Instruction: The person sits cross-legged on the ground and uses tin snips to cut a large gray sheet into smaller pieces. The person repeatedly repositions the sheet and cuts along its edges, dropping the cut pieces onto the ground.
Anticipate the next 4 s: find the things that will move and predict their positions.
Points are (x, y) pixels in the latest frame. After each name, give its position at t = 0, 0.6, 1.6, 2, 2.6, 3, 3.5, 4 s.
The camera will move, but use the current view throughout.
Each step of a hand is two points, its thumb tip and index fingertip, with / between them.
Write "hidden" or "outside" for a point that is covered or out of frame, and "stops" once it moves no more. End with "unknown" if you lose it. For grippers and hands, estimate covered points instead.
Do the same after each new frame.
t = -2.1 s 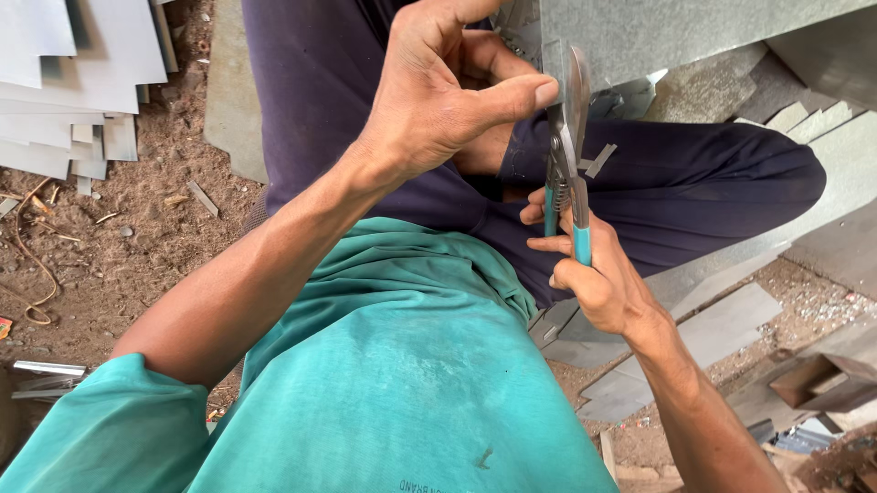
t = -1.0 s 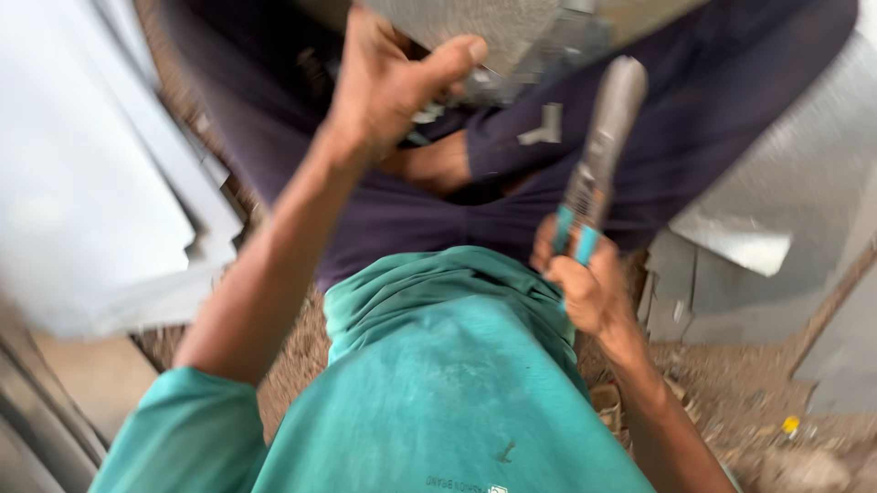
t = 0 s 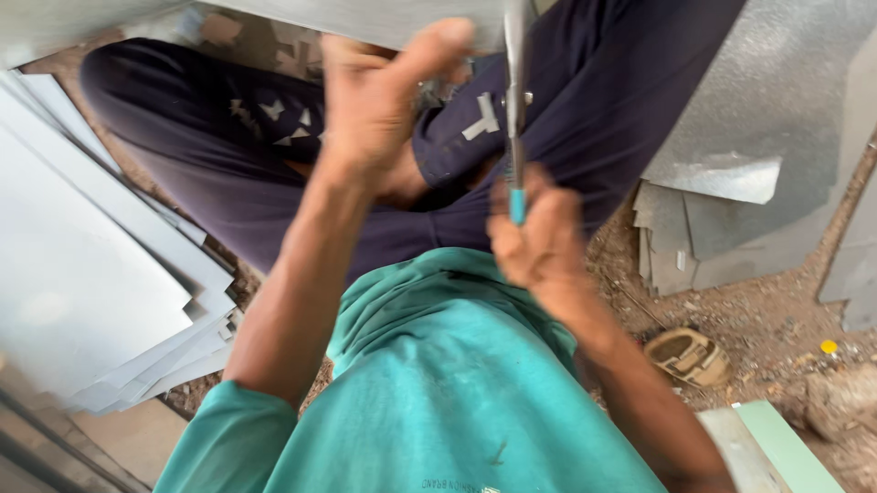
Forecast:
tin snips with teal handles: (517, 110) (561, 159) (461, 139) (387, 124) (396, 119) (456, 123) (461, 124) (445, 137)
gray metal sheet: (377, 16) (421, 21) outside outside (264, 54) (252, 87) (280, 94) (276, 84)
left hand: (461, 33)/(458, 38) (518, 23)/(504, 47) (192, 44)/(217, 46) (248, 86)/(266, 104) unknown
right hand: (499, 212)/(503, 191) (550, 236)/(543, 232) (489, 240)/(471, 220) (422, 220)/(406, 197) (432, 207)/(437, 203) (447, 239)/(426, 187) (454, 229)/(440, 192) (477, 205)/(486, 198)

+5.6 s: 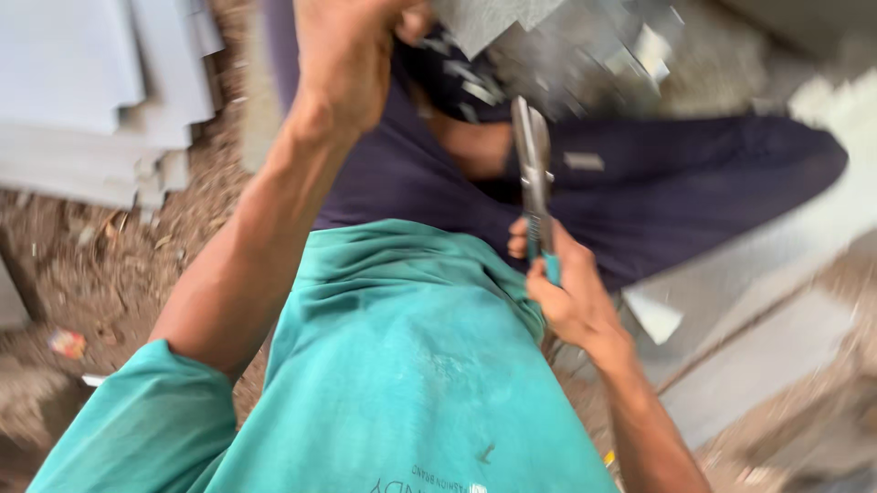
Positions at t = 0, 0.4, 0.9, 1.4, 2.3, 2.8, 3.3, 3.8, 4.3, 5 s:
tin snips with teal handles: (534, 185) (504, 108) (583, 150) (530, 178) (520, 188) (496, 150) (510, 146) (536, 174) (571, 219) (511, 128)
gray metal sheet: (493, 19) outside outside (630, 17) outside (774, 340) (786, 381) stops
left hand: outside (410, 44)/(397, 17) (488, 85)/(501, 6) outside outside (741, 371)/(768, 347) (716, 310)/(753, 317) outside outside (399, 25)/outside
right hand: (534, 279)/(518, 232) (529, 223)/(502, 171) (590, 248)/(580, 229) (524, 273)/(510, 233) (511, 270)/(506, 271) (465, 257)/(465, 240) (463, 263)/(460, 258) (503, 255)/(490, 249) (535, 277)/(525, 269) (496, 233)/(476, 198)

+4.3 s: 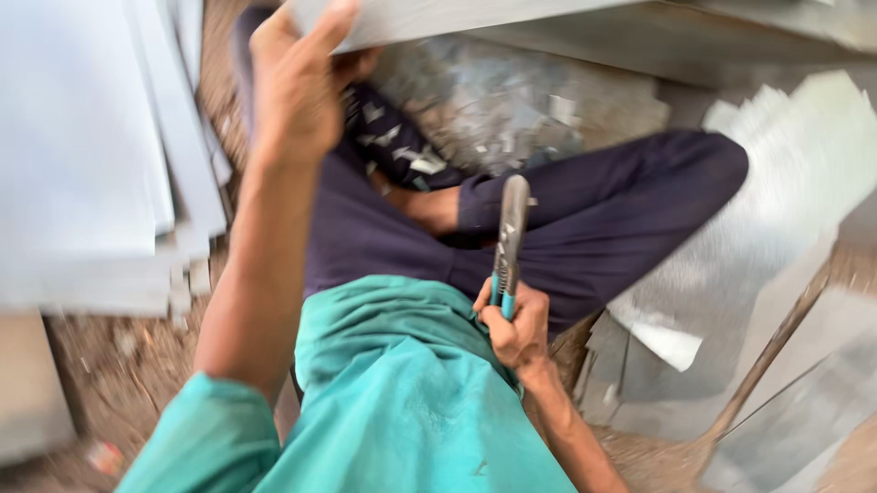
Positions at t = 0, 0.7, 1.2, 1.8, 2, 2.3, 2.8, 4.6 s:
tin snips with teal handles: (510, 246) (439, 182) (434, 187) (518, 202) (523, 200) (516, 200) (504, 209) (497, 220)
gray metal sheet: (438, 16) (435, 36) (474, 58) (383, 114) (399, 123) (387, 128) (352, 108) hidden
left hand: (340, 2)/(357, 7) (328, 120)/(338, 100) (357, 111)/(363, 105) (461, 123)/(474, 127) (486, 131)/(503, 136) (479, 146)/(488, 140) (488, 119)/(475, 138) unknown
right hand: (492, 303)/(483, 299) (444, 266)/(427, 244) (430, 267)/(427, 266) (486, 284)/(473, 243) (493, 281)/(482, 231) (491, 277)/(478, 245) (515, 270)/(517, 268) (517, 297)/(488, 260)

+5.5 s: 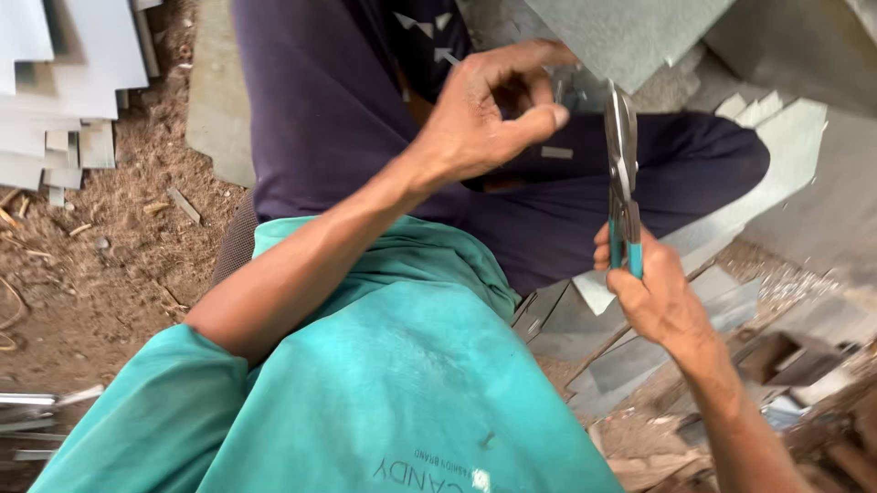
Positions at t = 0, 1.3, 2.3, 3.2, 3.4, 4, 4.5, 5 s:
tin snips with teal handles: (623, 185) (549, 206) (538, 139) (576, 231) (572, 239) (556, 159) (561, 154) (556, 177)
gray metal sheet: (630, 34) hidden (764, 12) (764, 13) (702, 59) (695, 77) (686, 91) (645, 60)
right hand: (614, 275)/(600, 249) (531, 276)/(522, 273) (557, 237)/(530, 198) (561, 297)/(551, 293) (553, 299)/(538, 294) (544, 246)/(530, 220) (563, 242)/(550, 225) (564, 258)/(550, 250)

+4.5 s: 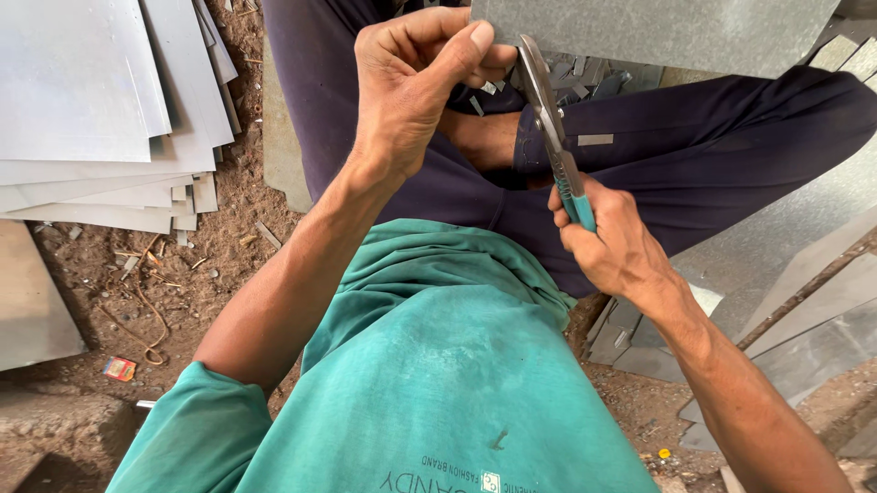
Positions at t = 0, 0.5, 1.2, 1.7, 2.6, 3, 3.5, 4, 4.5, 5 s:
tin snips with teal handles: (554, 134) (557, 159) (608, 180) (560, 219) (537, 150) (623, 192) (593, 176) (598, 179) (585, 215) (539, 211)
gray metal sheet: (651, 33) (582, 12) outside (533, 46) (573, 17) outside outside outside outside outside
right hand: (573, 228)/(559, 212) (581, 245)/(568, 237) (555, 260)/(546, 241) (549, 303)/(528, 260) (561, 232)/(552, 227) (582, 269)/(569, 261) (529, 241)/(530, 192) (531, 234)/(525, 227) (551, 282)/(547, 271) (535, 260)/(535, 256)

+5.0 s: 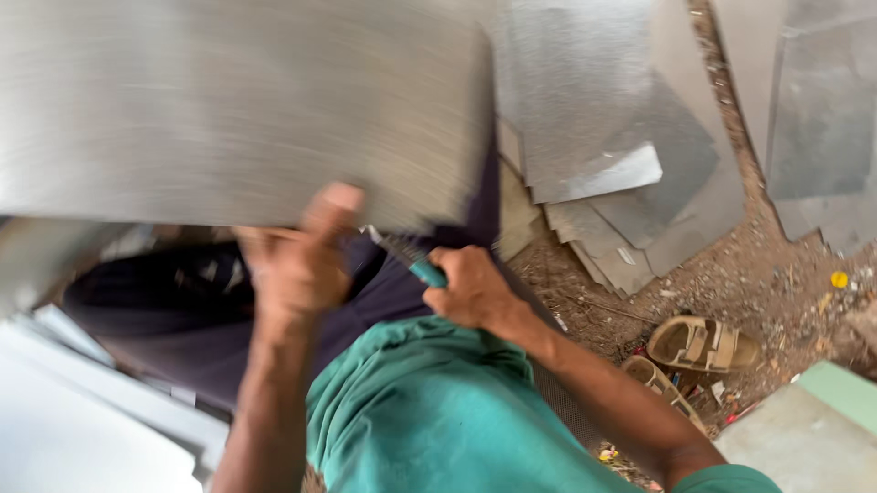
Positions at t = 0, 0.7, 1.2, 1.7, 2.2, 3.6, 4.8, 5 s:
tin snips with teal handles: (407, 256) (389, 224) (433, 207) (418, 187) (356, 203) (434, 211) (387, 176) (398, 183)
gray metal sheet: (247, 110) (787, 96) stops
gray metal sheet: hidden hidden hidden (4, 232) (91, 119) (212, 130) (293, 134) (320, 119)
left hand: (354, 197)/(345, 205) (517, 183)/(534, 157) unknown
right hand: (438, 289)/(442, 283) (441, 288)/(435, 278) (458, 266)/(453, 263) (452, 239)/(452, 236) (401, 269)/(396, 267) (474, 249)/(475, 249) (442, 203)/(447, 206) (460, 221)/(442, 215)

